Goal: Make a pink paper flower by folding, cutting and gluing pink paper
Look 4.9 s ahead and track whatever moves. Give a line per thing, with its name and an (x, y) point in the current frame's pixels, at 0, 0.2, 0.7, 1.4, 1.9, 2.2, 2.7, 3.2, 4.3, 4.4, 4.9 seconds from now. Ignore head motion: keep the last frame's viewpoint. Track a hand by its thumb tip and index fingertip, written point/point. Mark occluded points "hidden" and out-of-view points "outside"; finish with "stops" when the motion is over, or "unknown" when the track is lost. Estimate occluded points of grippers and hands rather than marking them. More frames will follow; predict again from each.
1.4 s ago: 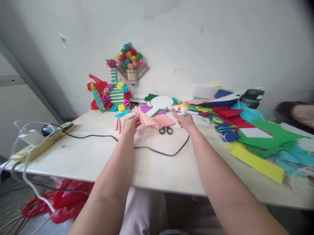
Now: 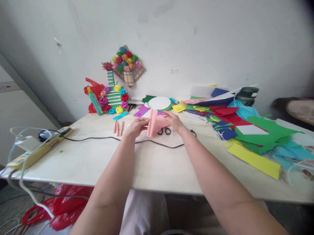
folded pink paper sheet: (155, 123) (156, 125) (155, 126) (144, 122) (143, 119) (144, 117) (149, 117) stops
left hand: (150, 121)/(150, 122) (152, 124)/(152, 123) (152, 124)/(152, 125) (142, 117)/(142, 118) (138, 116)/(138, 117) (140, 116)/(140, 117) (145, 118)/(145, 119) (147, 118)/(146, 120) (145, 117)/(145, 118) (143, 116)/(144, 117) (140, 116)/(140, 116)
right hand: (165, 116)/(162, 111) (162, 115)/(159, 110) (161, 114)/(157, 111) (149, 124)/(149, 124) (144, 129)/(144, 130) (144, 125)/(146, 123) (149, 122)/(149, 120) (151, 120)/(152, 123) (152, 118)/(153, 122) (152, 118)/(153, 123) (150, 120)/(152, 122)

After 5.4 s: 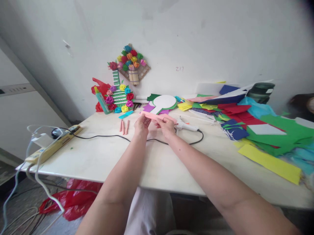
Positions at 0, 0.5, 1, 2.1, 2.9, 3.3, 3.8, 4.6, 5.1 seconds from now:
left hand: (144, 114)/(144, 115) (141, 115)/(141, 115) (150, 113)/(150, 117) (145, 112)/(148, 115) (153, 116)/(152, 120) (151, 114)/(151, 119) (148, 113)/(148, 117) (150, 114)/(151, 118) (150, 115)/(150, 118)
right hand: (156, 118)/(157, 122) (156, 118)/(156, 122) (156, 118)/(156, 119) (156, 119)/(156, 120) (153, 119)/(153, 127) (152, 119)/(151, 128) (153, 119)/(151, 127) (154, 118)/(151, 124) (153, 121)/(152, 124)

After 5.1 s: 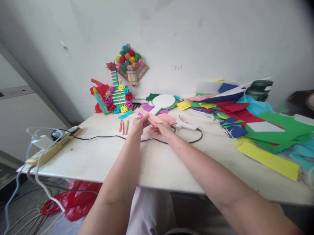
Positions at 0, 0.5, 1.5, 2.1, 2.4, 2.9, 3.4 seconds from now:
folded pink paper sheet: (152, 117) (151, 118) (154, 120) (152, 120) (152, 120) (150, 118) (150, 111)
black-handled scissors: (173, 129) (173, 129) (173, 129) (173, 129) (166, 129) (165, 128) (167, 116)
left hand: (149, 115)/(149, 118) (144, 113)/(144, 115) (153, 118)/(152, 119) (144, 114)/(143, 117) (146, 115)/(144, 117) (143, 114)/(142, 116) (143, 114)/(142, 117)
right hand: (152, 121)/(152, 123) (152, 122)/(151, 125) (159, 117)/(157, 120) (169, 123)/(169, 122) (165, 129)/(165, 127) (165, 128)/(164, 124) (168, 117)/(168, 116)

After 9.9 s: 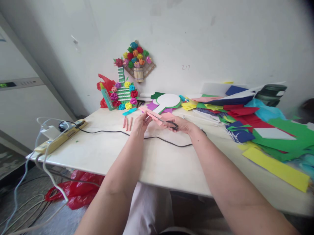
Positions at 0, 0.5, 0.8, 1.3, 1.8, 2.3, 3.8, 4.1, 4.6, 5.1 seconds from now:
left hand: (146, 112)/(146, 112) (145, 112)/(146, 112) (146, 112)/(146, 112) (147, 111)/(147, 112) (148, 112)/(148, 112) (147, 111)/(148, 112) (151, 116)/(151, 115) (153, 117)/(152, 116) (155, 118)/(154, 116) (155, 119)/(154, 116)

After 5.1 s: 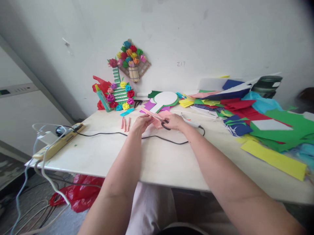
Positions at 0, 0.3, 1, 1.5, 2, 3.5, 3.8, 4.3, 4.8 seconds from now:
right hand: (161, 125)/(163, 124) (161, 126)/(162, 124) (160, 125)/(163, 120) (161, 124)/(161, 111) stops

